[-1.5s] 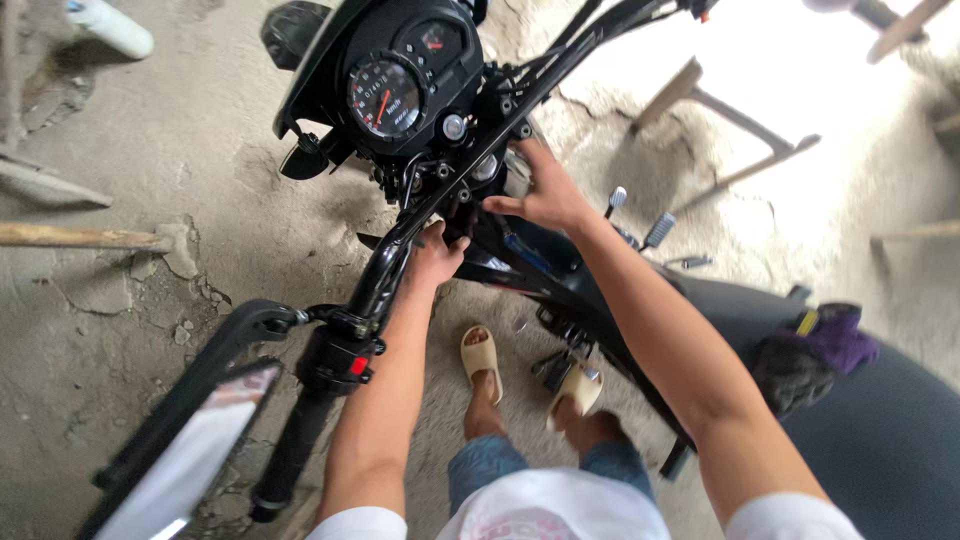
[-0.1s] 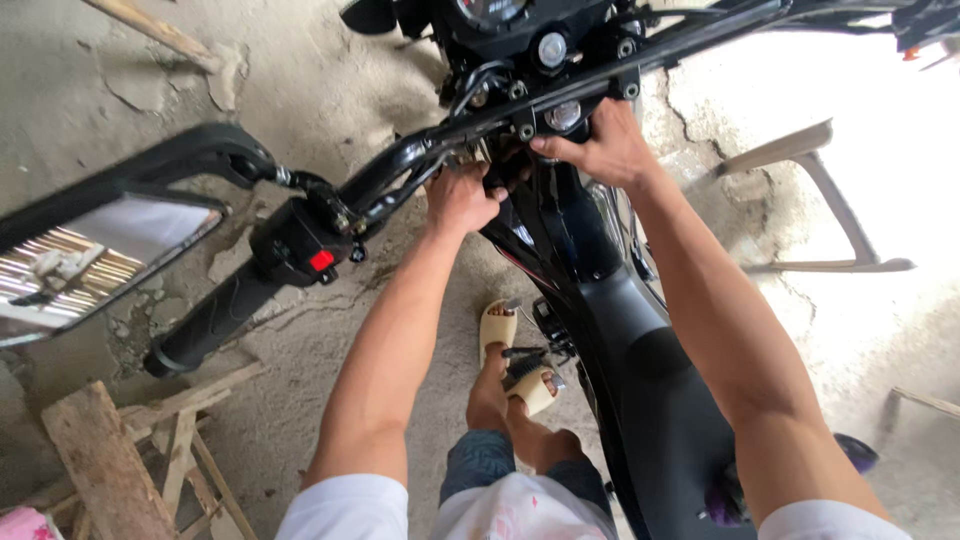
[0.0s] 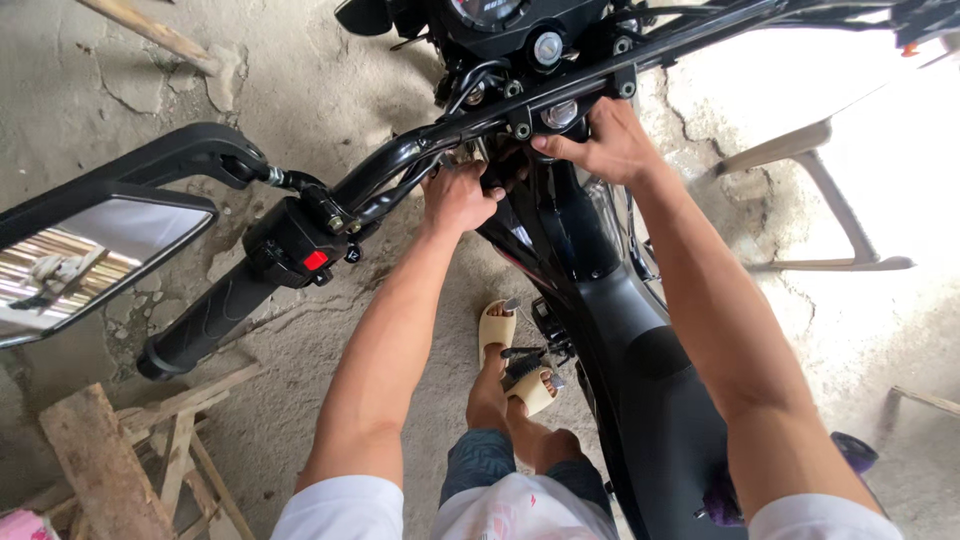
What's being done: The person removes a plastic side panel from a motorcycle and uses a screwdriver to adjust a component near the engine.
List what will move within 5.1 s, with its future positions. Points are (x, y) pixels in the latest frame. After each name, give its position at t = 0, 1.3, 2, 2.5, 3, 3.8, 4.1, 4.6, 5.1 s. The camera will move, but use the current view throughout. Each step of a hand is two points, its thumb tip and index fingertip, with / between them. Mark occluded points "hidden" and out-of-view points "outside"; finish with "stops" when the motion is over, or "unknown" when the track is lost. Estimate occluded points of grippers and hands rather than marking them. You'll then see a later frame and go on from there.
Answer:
glossy black plastic cover panel: (570, 218) (578, 220) (585, 216) (580, 220) (576, 215) (571, 217) (555, 224) (550, 216) (552, 210)
left hand: (500, 191)/(489, 170) (504, 193)/(484, 165) (547, 153)/(523, 120) (503, 140)/(507, 117) (505, 104)/(479, 97) (498, 182)/(490, 163) (495, 185)/(486, 177) (491, 189)/(483, 192) (483, 192)/(481, 184)
right hand: (539, 148)/(555, 114) (569, 151)/(571, 84) (577, 136)/(575, 85) (573, 137)/(569, 91) (574, 127)/(568, 104) (578, 130)/(574, 105) (542, 166)/(592, 120) (492, 175)/(583, 154) (527, 195)/(587, 159)

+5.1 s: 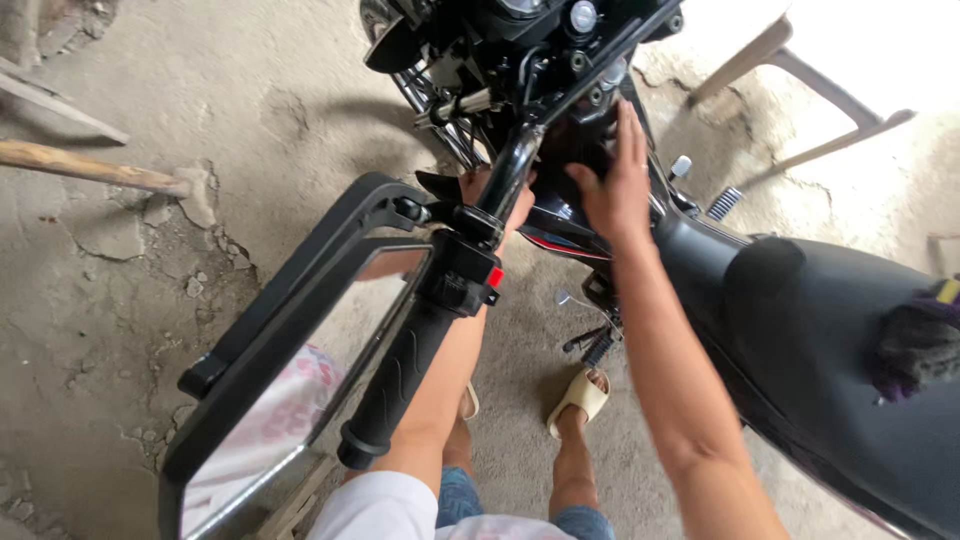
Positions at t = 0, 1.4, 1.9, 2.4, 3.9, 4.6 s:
glossy black plastic cover panel: (607, 172) (579, 171) (596, 168) (591, 173) (594, 301) (597, 315)
left hand: (524, 187)/(516, 181) (523, 178)/(503, 174) (522, 177)/(502, 169) (519, 187)/(498, 177) (555, 316)/(557, 305) (602, 389)/(598, 363)
right hand: (575, 170)/(629, 110) (644, 214)/(642, 212) (667, 185)/(653, 201) (662, 195)/(663, 189) (653, 309)/(634, 307) (619, 368)/(611, 370)

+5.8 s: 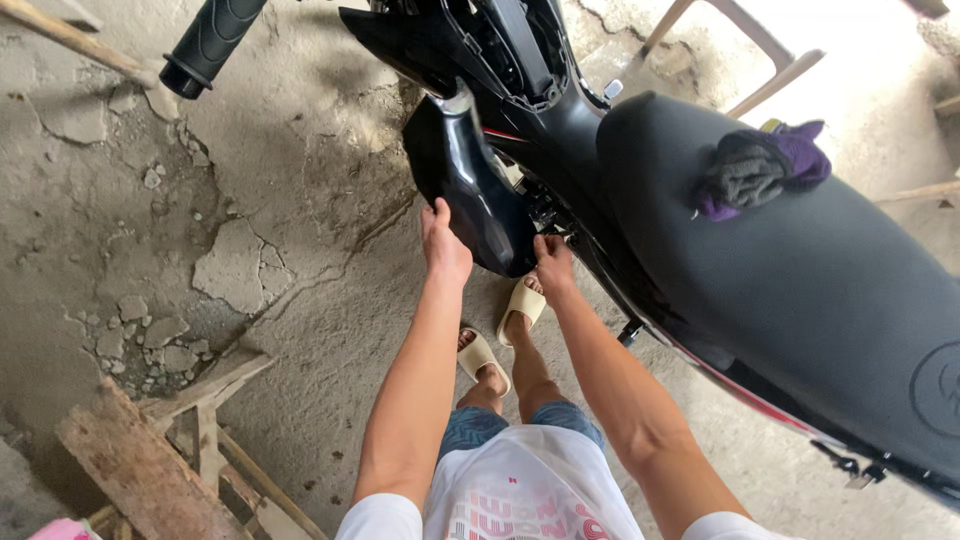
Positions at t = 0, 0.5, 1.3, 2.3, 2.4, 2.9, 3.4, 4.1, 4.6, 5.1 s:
glossy black plastic cover panel: (470, 185) (463, 175) (462, 157) (467, 153) (465, 156) (468, 158) (467, 162) (458, 175) (420, 203) (225, 372)
left hand: (437, 197)/(439, 192) (432, 183)/(433, 181) (431, 164)/(431, 166) (436, 166)/(438, 162) (436, 167)/(439, 165) (439, 168)/(442, 165) (439, 178)/(446, 175) (429, 193)/(435, 190) (393, 223)/(394, 220) (224, 386)/(209, 393)
right hand: (539, 236)/(539, 238) (533, 149)/(534, 120) (515, 108)/(526, 100) (511, 90)/(510, 88) (513, 89)/(509, 86) (512, 94)/(509, 87) (506, 89)/(508, 86) (526, 106)/(512, 85) (453, 187)/(458, 182) (255, 356)/(259, 336)

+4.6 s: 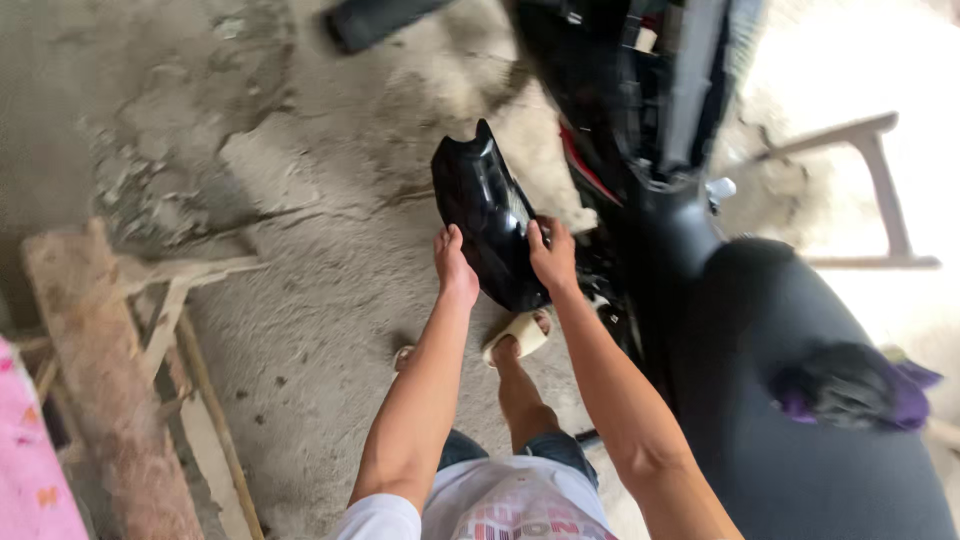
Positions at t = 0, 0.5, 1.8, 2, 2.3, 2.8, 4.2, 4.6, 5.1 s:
glossy black plastic cover panel: (489, 219) (212, 292) (98, 395) stops
left hand: (453, 225)/(454, 220) (210, 307)/(191, 301) (321, 308)/(319, 301) (447, 263)/(444, 253) (576, 211)/(581, 198) (647, 131)/(643, 131) (643, 129)/(636, 129) (643, 135)/(636, 130) (642, 140)/(638, 130)
right hand: (531, 223)/(537, 218) (255, 291)/(267, 270) (349, 289)/(355, 265) (481, 249)/(490, 233) (623, 216)/(631, 201) (635, 165)/(644, 159) (642, 163)/(650, 159) (643, 167)/(653, 165) (652, 182)/(648, 171)

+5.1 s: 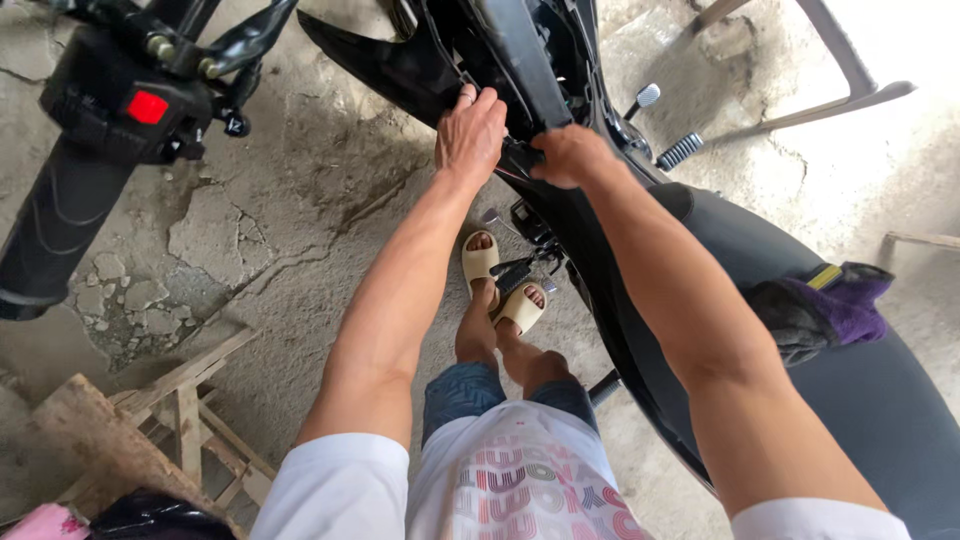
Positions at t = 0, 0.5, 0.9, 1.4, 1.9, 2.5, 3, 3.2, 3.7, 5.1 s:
left hand: (504, 127)/(495, 121) (501, 126)/(494, 116) (500, 124)/(494, 113) (502, 126)/(494, 117) (504, 124)/(496, 115) (549, 106)/(550, 100) (605, 93)/(580, 86) (600, 100)/(583, 93) (589, 47)/(573, 37) (617, 69)/(564, 87)
right hand: (539, 158)/(532, 147) (531, 171)/(533, 144) (527, 165)/(533, 145) (513, 145)/(520, 141) (522, 152)/(523, 138) (625, 104)/(623, 97) (671, 141)/(665, 134) (663, 143)/(656, 139) (660, 131)/(658, 123) (654, 131)/(645, 125)

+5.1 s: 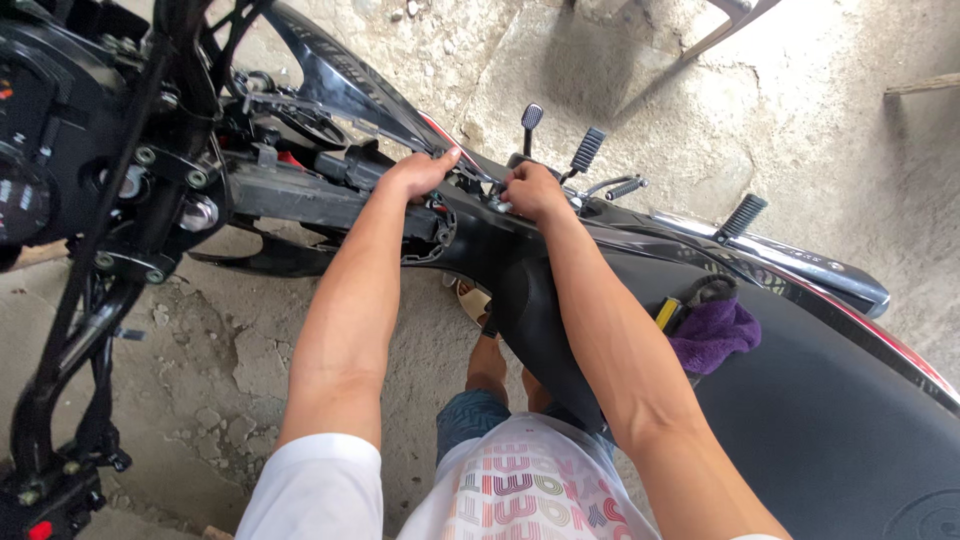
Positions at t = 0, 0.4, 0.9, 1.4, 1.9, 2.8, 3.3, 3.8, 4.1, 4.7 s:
left hand: (458, 150)/(432, 174) (444, 176)/(426, 173) (508, 209)/(506, 216) (511, 213)/(505, 216) (405, 249)/(409, 242) (435, 358)/(439, 349) (400, 388)/(390, 359) (427, 411)/(413, 376) (543, 450)/(538, 414) (613, 429)/(580, 404)
right hand: (515, 187)/(508, 182) (521, 202)/(515, 195) (513, 209)/(514, 203) (511, 212)/(513, 203) (481, 197)/(481, 187) (462, 372)/(461, 368) (423, 395)/(429, 371) (450, 429)/(462, 400) (561, 470)/(578, 436) outside

